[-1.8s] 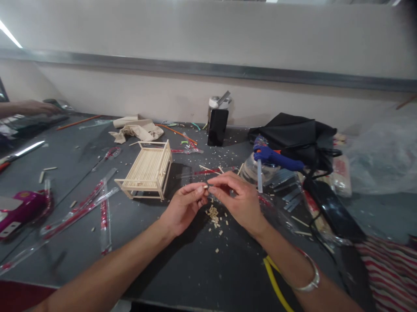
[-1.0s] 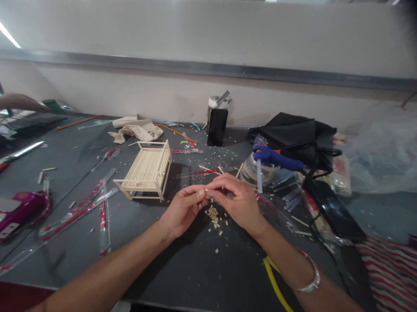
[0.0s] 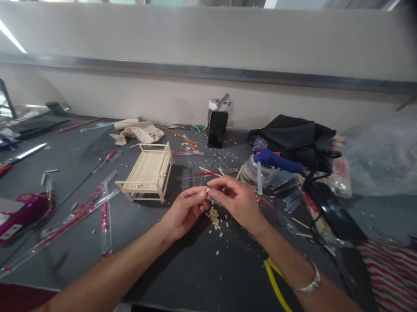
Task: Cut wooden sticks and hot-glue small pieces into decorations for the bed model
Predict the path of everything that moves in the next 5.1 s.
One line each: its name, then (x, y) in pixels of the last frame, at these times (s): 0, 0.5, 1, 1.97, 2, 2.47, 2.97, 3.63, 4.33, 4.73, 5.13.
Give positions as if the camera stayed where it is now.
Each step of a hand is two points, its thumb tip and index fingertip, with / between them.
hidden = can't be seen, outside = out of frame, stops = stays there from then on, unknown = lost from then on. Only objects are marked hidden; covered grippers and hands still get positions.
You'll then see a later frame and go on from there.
blue hot glue gun: (271, 158) (271, 158) (271, 158) (271, 158) (271, 158) (268, 157) (258, 183) (258, 186) (259, 192) (252, 201) (253, 201)
small glued wooden decoration: (207, 190) (208, 189) (204, 187) (203, 186) (203, 186) (201, 185) (201, 185) (201, 186) (198, 182) (201, 185) (202, 185)
left hand: (208, 194)/(209, 191) (208, 193)/(210, 190) (204, 190)/(205, 186) (204, 192)/(205, 188) (204, 192)/(205, 188) (201, 190)/(203, 188) (202, 190)/(203, 188) (201, 190)/(202, 187) (198, 187)/(200, 184) (201, 189)/(202, 186) (202, 190)/(204, 187)
right hand: (209, 190)/(207, 187) (208, 190)/(207, 187) (213, 186)/(209, 182) (311, 235)/(302, 224) (313, 234)/(304, 221) (276, 169)/(274, 144) (274, 179)/(281, 161) unknown

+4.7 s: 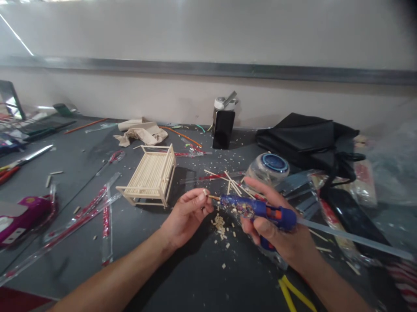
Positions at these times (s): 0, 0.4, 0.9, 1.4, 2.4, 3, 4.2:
blue hot glue gun: (264, 213) (265, 213) (264, 212) (263, 212) (263, 211) (273, 209) (278, 162)
right hand: (252, 216)/(248, 180) (251, 215)/(245, 183) (247, 215)/(243, 186) (246, 215)/(242, 187) (247, 214)/(241, 189) (258, 212)/(249, 184) (264, 174)/(273, 137)

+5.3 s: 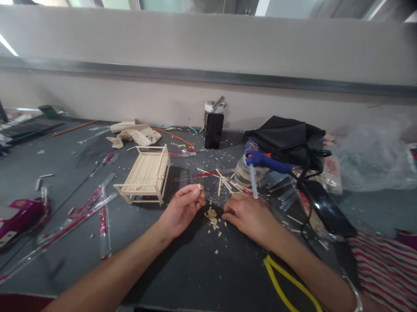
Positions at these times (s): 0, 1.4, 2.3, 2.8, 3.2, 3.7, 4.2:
small glued wooden decoration: (199, 186) (215, 204) (218, 208) (219, 209) (219, 210) (214, 201) (217, 206)
left hand: (200, 192)/(201, 188) (216, 206)/(216, 204) (219, 211)/(219, 209) (220, 213)/(218, 210) (219, 213)/(219, 211) (213, 203)/(214, 202) (218, 209)/(217, 207)

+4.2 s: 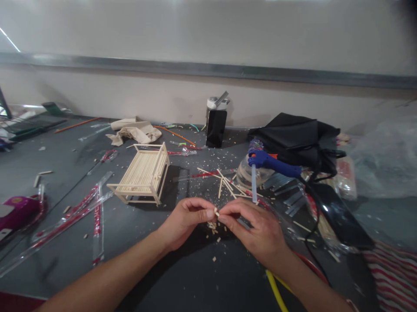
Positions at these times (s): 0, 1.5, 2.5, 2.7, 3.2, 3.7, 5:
small glued wooden decoration: (216, 211) (212, 204) (217, 210) (216, 211) (216, 214) (208, 203) (188, 185)
left hand: (216, 214)/(215, 212) (211, 207)/(212, 204) (218, 217)/(217, 212) (219, 219)/(218, 213) (218, 221)/(217, 216) (208, 207)/(208, 205) (190, 189)/(191, 189)
right hand: (221, 215)/(220, 219) (222, 212)/(220, 214) (223, 213)/(221, 217) (223, 215)/(221, 219) (223, 217)/(221, 221) (223, 214)/(221, 216) (275, 167)/(278, 148)

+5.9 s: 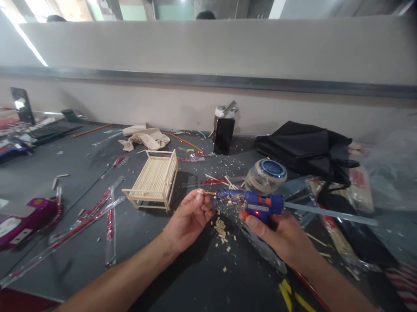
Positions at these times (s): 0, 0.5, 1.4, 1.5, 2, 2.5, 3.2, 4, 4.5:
blue hot glue gun: (257, 205) (257, 206) (257, 206) (257, 206) (257, 205) (311, 185) (275, 166) (281, 172) (281, 172)
right hand: (246, 215)/(240, 216) (245, 215)/(238, 215) (244, 214)/(235, 211) (244, 215)/(235, 210) (245, 214)/(237, 214) (287, 188)/(294, 165) (270, 174)/(275, 149) (294, 207)/(291, 189) (236, 236)/(237, 238)

